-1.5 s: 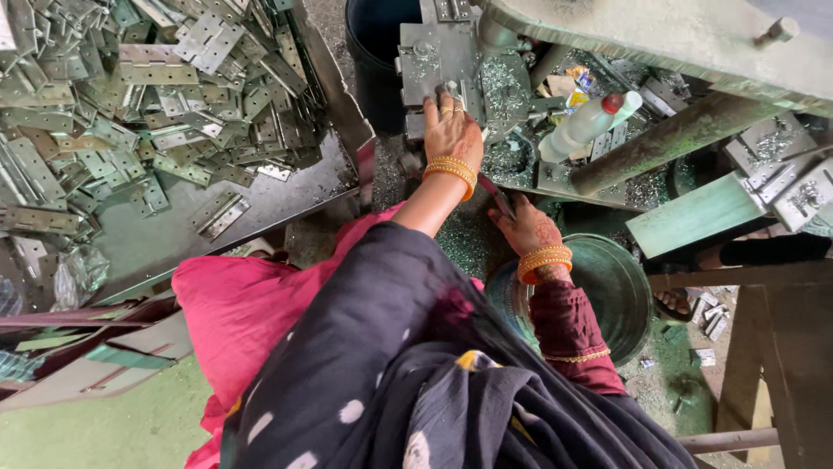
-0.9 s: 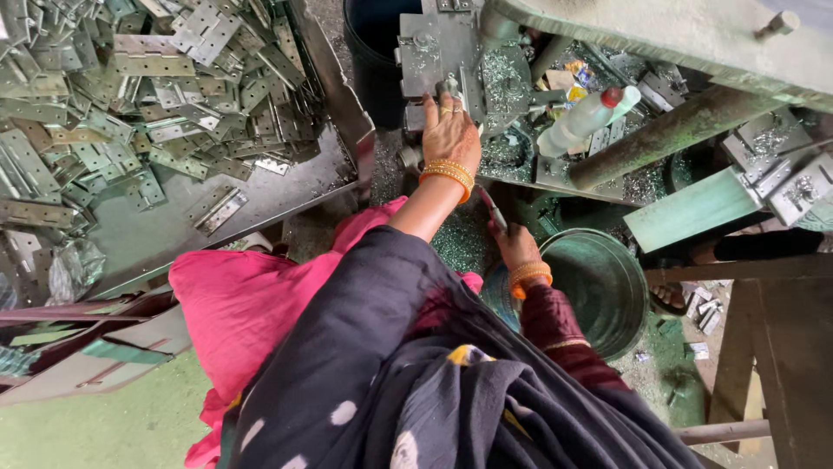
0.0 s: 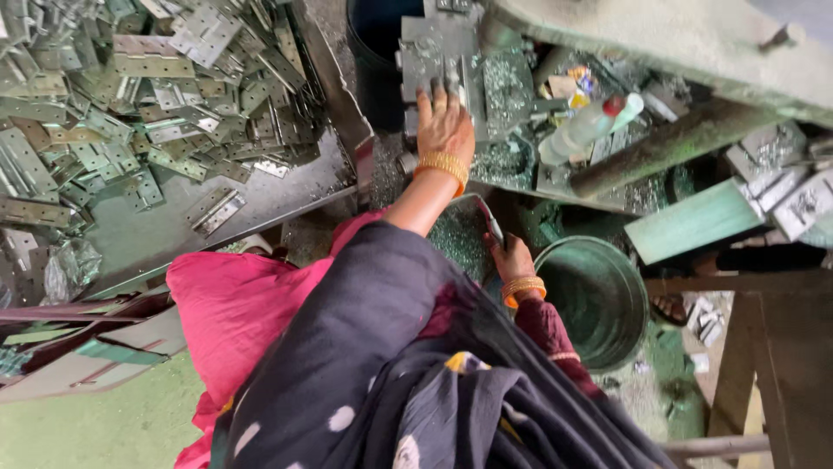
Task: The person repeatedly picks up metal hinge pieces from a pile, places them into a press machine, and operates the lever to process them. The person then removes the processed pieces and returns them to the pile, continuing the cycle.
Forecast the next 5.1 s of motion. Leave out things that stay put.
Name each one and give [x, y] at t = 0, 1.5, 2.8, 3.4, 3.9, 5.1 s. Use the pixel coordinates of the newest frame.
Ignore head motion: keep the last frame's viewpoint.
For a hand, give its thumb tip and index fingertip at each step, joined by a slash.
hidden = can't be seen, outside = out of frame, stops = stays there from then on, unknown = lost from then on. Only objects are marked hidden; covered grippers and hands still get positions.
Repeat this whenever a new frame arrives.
red metal press lever: [491, 221] [501, 220] [497, 184] [499, 184] stops
steel hinge: [456, 81] [472, 50] stops
small stack of steel hinges: [216, 211] [216, 211] [223, 193] [219, 173] [234, 181] [202, 186]
left hand: [467, 115]/[458, 103] [472, 92]/[463, 76] [252, 203]/[211, 183] [266, 180]/[241, 162] [261, 186]/[251, 174] [216, 180]/[212, 172]
right hand: [496, 228]/[501, 228] [499, 242]/[502, 238] [511, 195]/[533, 196] [510, 199]/[537, 201] [514, 204]/[539, 201] [523, 204]/[550, 213]

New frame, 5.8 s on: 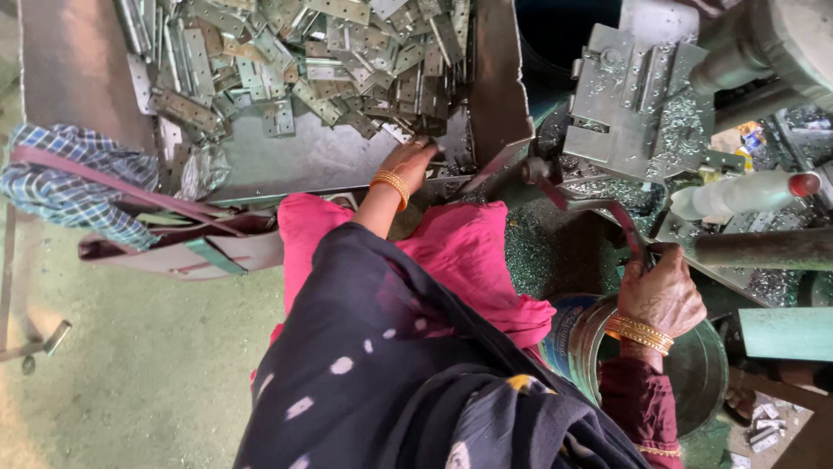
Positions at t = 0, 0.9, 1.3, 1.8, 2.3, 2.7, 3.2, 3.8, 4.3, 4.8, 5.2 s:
red metal press lever: [627, 228] [630, 226] [628, 229] [622, 232] [593, 251] [592, 257] [597, 262] [610, 236] [615, 240] [604, 240] [592, 257]
steel hinge: [655, 77] [655, 77] [655, 77] [655, 77] [662, 61] [664, 47] [673, 41] [673, 21] [673, 21] [673, 21] hidden
small stack of steel hinges: [427, 150] [550, 150] [631, 146] [625, 148] [630, 116] [630, 106] [635, 99] [635, 108] [630, 127] [616, 134] [627, 122]
left hand: [416, 162]/[440, 144] [551, 139]/[559, 116] [625, 184]/[618, 166] [621, 172]/[620, 155] [623, 148]/[615, 130] [630, 139]/[618, 121] [619, 141]/[610, 131] [612, 151]/[619, 122] [627, 159]/[613, 150] [614, 164]/[604, 149] [628, 166]/[614, 144]
right hand: [635, 249]/[662, 264] [611, 251]/[650, 241] [606, 257]/[646, 241] [603, 254]/[635, 244] [590, 273]/[599, 275] [590, 269]/[602, 277] [589, 273]/[600, 281] [615, 258]/[632, 259] [615, 247]/[632, 243] [605, 256]/[632, 245] [581, 272]/[591, 277]

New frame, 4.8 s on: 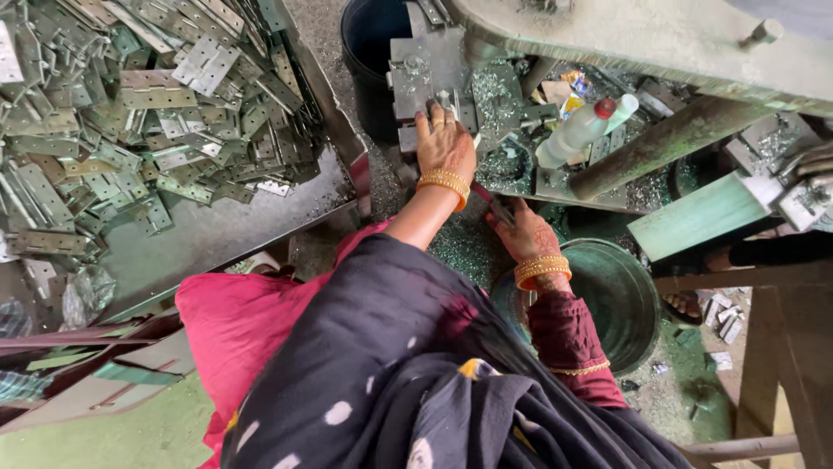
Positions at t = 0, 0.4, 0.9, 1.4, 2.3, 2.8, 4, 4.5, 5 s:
red metal press lever: [489, 201] [496, 218] [496, 216] [498, 202] [493, 201] [496, 195] [499, 200] [492, 217] [496, 223]
small stack of steel hinges: [454, 109] [456, 97] [456, 98] [452, 63] [450, 58] [450, 58] [450, 58] [448, 42] [449, 33]
small stack of steel hinges: hidden hidden hidden hidden [279, 146] [273, 152] [458, 109] [454, 98] [457, 90]
left hand: [465, 134]/[454, 125] [474, 131]/[458, 118] [455, 128]/[451, 128] [453, 107]/[450, 94] [311, 152]/[264, 140] [284, 166]/[279, 154] [462, 132]/[455, 128] [462, 137]/[452, 132] [458, 124]/[450, 117]
right hand: [494, 214]/[515, 194] [491, 235]/[506, 235] [497, 232]/[513, 233] [498, 234]/[517, 236] [526, 181]/[535, 188] [524, 180]/[533, 186] [498, 223]/[520, 214] [498, 236]/[513, 238] [497, 236]/[513, 237]

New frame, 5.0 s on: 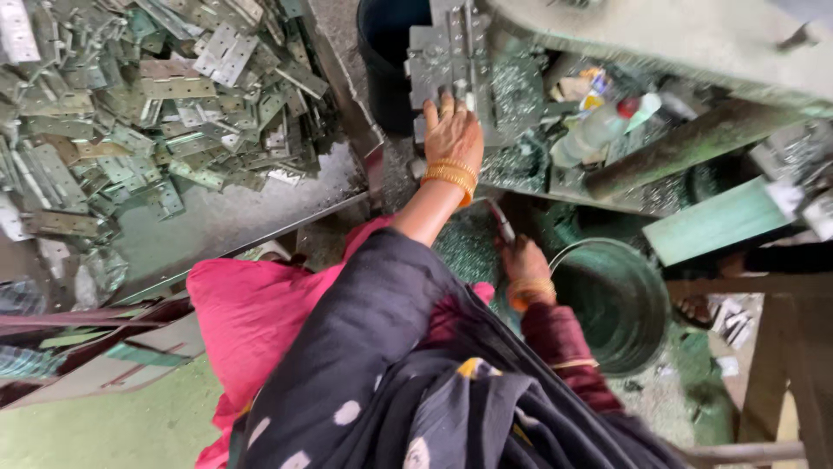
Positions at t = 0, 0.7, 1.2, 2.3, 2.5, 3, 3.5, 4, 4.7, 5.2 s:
red metal press lever: [500, 219] [498, 219] [504, 210] [500, 199] [509, 200] [503, 197] [499, 224] [498, 223] [505, 208] [507, 210]
small stack of steel hinges: [463, 26] [456, 9] hidden hidden hidden hidden hidden hidden hidden hidden
small stack of steel hinges: [469, 83] [463, 53] [468, 46] [465, 94] [485, 156] [474, 132] [468, 99] [468, 88] [467, 65] [471, 58]
left hand: [468, 117]/[460, 111] [461, 92]/[456, 78] [462, 95]/[459, 81] [467, 132]/[458, 113] [477, 162]/[481, 151] [477, 155]/[466, 140] [477, 124]/[462, 104] [477, 122]/[465, 111] [472, 106]/[464, 87] [472, 99]/[465, 96]
right hand: [500, 231]/[515, 234] [503, 230]/[519, 234] [501, 230]/[519, 229] [506, 230]/[530, 222] [506, 222]/[528, 211] [503, 222]/[525, 212] [504, 249]/[518, 246] [499, 237]/[516, 239] [506, 234]/[525, 237] [509, 231]/[529, 234]

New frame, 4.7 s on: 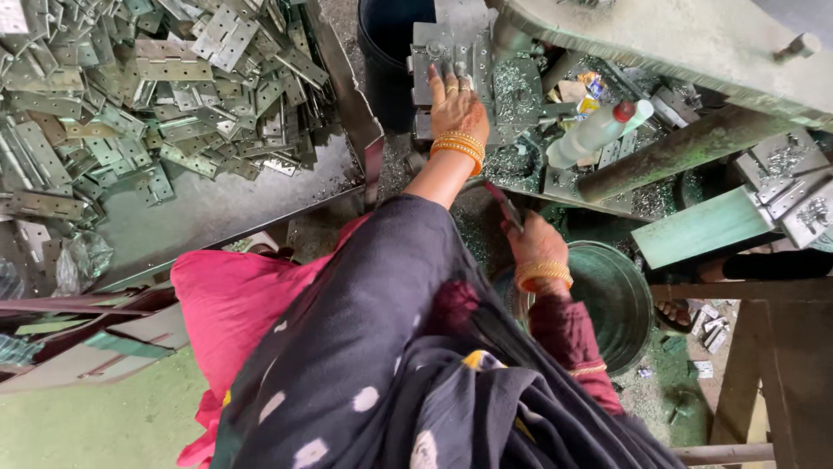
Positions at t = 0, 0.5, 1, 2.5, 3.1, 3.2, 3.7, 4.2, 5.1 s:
red metal press lever: [504, 205] [505, 206] [501, 199] [497, 175] [506, 180] [503, 178] [504, 170] [509, 186] [507, 177]
small stack of steel hinges: hidden hidden hidden [276, 163] [452, 102] [477, 105] [446, 112] [478, 120] [489, 109]
left hand: [476, 101]/[468, 82] [476, 94]/[468, 92] [430, 119]/[431, 93] [292, 178]/[286, 175] [459, 116]/[467, 91] [480, 133]/[481, 111] [443, 142]/[460, 123] [493, 154]/[485, 130] [486, 136]/[478, 112]
right hand: [504, 231]/[522, 234] [508, 227]/[526, 231] [504, 232]/[529, 223] [509, 203]/[532, 194] [510, 202]/[533, 197] [511, 200]/[532, 196] [512, 202]/[533, 192] [524, 199]/[531, 196] [526, 202]/[532, 196]

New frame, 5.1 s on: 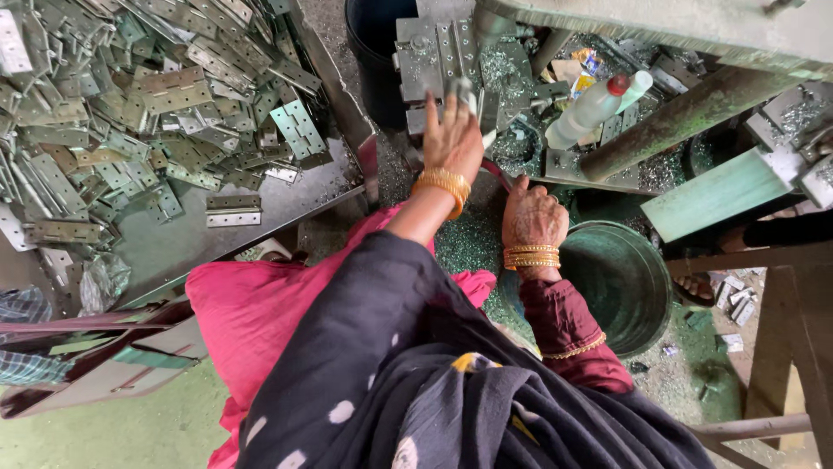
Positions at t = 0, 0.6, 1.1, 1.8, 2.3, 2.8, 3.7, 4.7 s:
red metal press lever: [497, 173] [495, 177] [496, 177] [496, 191] [499, 208] [498, 208] [495, 210] [495, 178]
small stack of steel hinges: [457, 50] [457, 50] [457, 50] [450, 39] [454, 36] [446, 2] hidden hidden
small stack of steel hinges: [474, 107] [464, 103] [466, 115] [456, 91] [461, 89] [457, 82] [451, 46] [469, 96]
left hand: [473, 134]/[463, 111] [474, 123]/[459, 117] [478, 151]/[477, 132] [478, 122]/[453, 104] [466, 119]/[458, 101] [468, 104]/[456, 81] [459, 87]/[449, 71] [490, 116]/[473, 105]
right hand: [518, 197]/[525, 190] [518, 191]/[524, 191] [519, 195]/[526, 194] [517, 217]/[525, 199] [510, 235]/[523, 213] [501, 231]/[519, 228] [509, 229]/[524, 225] [517, 205]/[522, 198]

